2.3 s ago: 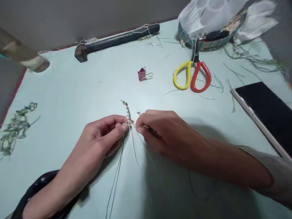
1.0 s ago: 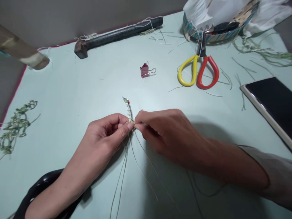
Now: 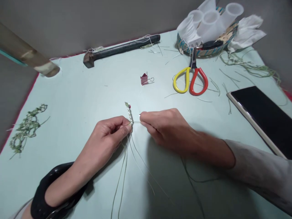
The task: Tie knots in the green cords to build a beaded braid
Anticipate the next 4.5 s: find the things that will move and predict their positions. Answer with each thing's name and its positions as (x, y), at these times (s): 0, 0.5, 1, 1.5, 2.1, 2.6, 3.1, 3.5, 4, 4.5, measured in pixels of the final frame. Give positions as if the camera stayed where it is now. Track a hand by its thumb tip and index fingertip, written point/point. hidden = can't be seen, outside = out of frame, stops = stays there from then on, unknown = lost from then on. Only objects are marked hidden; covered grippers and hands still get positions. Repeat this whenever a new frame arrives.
left hand: (135, 124)/(125, 138) (133, 119)/(131, 131) (135, 123)/(130, 135) (134, 124)/(131, 137) (134, 121)/(128, 135) (133, 122)/(127, 134) (133, 122)/(129, 131) (135, 121)/(128, 135) (135, 121)/(129, 136) (137, 122)/(135, 123)
right hand: (149, 122)/(149, 128) (147, 130)/(141, 135) (152, 131)/(144, 135) (154, 127)/(152, 133) (151, 126)/(149, 133) (151, 126)/(149, 134) (153, 129)/(149, 135) (149, 122)/(146, 125) (145, 194)/(134, 163) (144, 214)/(128, 176)

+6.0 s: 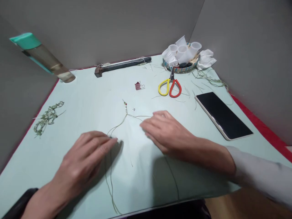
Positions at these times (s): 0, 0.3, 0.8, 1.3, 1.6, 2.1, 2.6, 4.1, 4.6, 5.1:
left hand: (100, 143)/(117, 136) (105, 127)/(121, 123) (116, 119)/(128, 121) (111, 117)/(129, 119) (116, 124)/(125, 128) (114, 122)/(124, 125) (117, 122)/(125, 126) (130, 123)/(127, 123) (131, 124)/(126, 127) (131, 122)/(126, 129)
right hand: (148, 132)/(144, 133) (143, 118)/(143, 122) (146, 117)/(145, 123) (145, 119)/(145, 124) (145, 118)/(143, 123) (146, 118)/(146, 125) (145, 121)/(144, 125) (146, 121)/(143, 125) (142, 128)/(144, 134) (141, 150)/(137, 156)

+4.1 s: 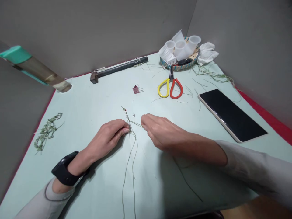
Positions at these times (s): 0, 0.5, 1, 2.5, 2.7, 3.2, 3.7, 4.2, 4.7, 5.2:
beaded braid of green cords: (127, 117) (127, 118) (125, 120) (123, 123) (123, 122) (124, 118) (124, 118) (124, 119) (127, 118) (127, 117)
left hand: (131, 131)/(128, 131) (132, 132)/(127, 135) (132, 131)/(127, 138) (132, 136)/(128, 139) (131, 136)/(127, 140) (132, 135)/(128, 138) (125, 133)/(129, 140) (123, 133)/(131, 136) (128, 134)/(128, 132) (64, 136)/(81, 132)
right hand: (148, 128)/(145, 132) (144, 136)/(147, 141) (145, 160)/(141, 168) (151, 119)/(155, 127) (150, 108)/(146, 112) (130, 131)/(126, 131) (130, 131)/(128, 132) (130, 131)/(130, 132) (126, 137)/(126, 129) (125, 133)/(126, 128)

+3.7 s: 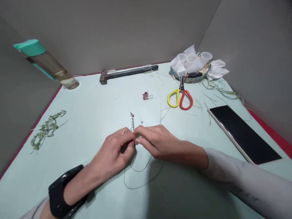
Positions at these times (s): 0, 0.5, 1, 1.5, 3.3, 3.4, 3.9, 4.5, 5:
left hand: (133, 140)/(136, 148) (131, 140)/(138, 144) (137, 141)/(135, 139) (72, 138)/(87, 134) unknown
right hand: (138, 139)/(135, 139) (138, 138)/(137, 139) (133, 145)/(132, 136) (133, 140)/(134, 134) (147, 135)/(139, 137) (147, 135)/(139, 137) (151, 126)/(148, 133) (137, 135)/(136, 139) (140, 134)/(141, 140)

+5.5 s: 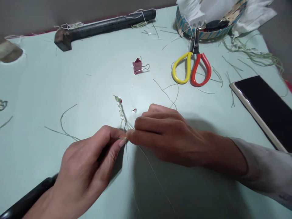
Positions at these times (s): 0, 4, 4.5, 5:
beaded braid of green cords: (122, 114) (127, 109) stops
left hand: (121, 141)/(123, 145) (126, 132)/(119, 108) unknown
right hand: (138, 128)/(140, 144) (133, 123)/(134, 133) stops

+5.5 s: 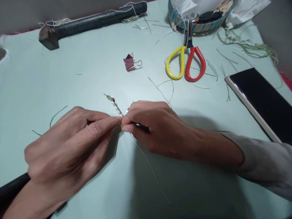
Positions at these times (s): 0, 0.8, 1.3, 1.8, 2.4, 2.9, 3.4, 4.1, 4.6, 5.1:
beaded braid of green cords: (119, 110) (117, 110) (118, 110) (118, 110) (118, 109) (118, 110) (118, 110) (117, 113) (116, 115) (116, 116)
left hand: (112, 133)/(126, 124) (115, 128)/(121, 126) (113, 127)/(118, 129) (112, 134)/(113, 133) (118, 133)/(122, 131) (93, 155)/(99, 156) (114, 146)/(116, 133) (106, 143)/(119, 140) (101, 121)/(103, 115) (98, 119)/(102, 114)
right hand: (128, 124)/(127, 133) (129, 124)/(120, 126) (129, 124)/(128, 135) (128, 124)/(124, 132) (129, 126)/(125, 133) (132, 126)/(126, 133) (128, 127)/(125, 135) (128, 129)/(125, 139) (137, 134)/(130, 148) (136, 132)/(135, 150)

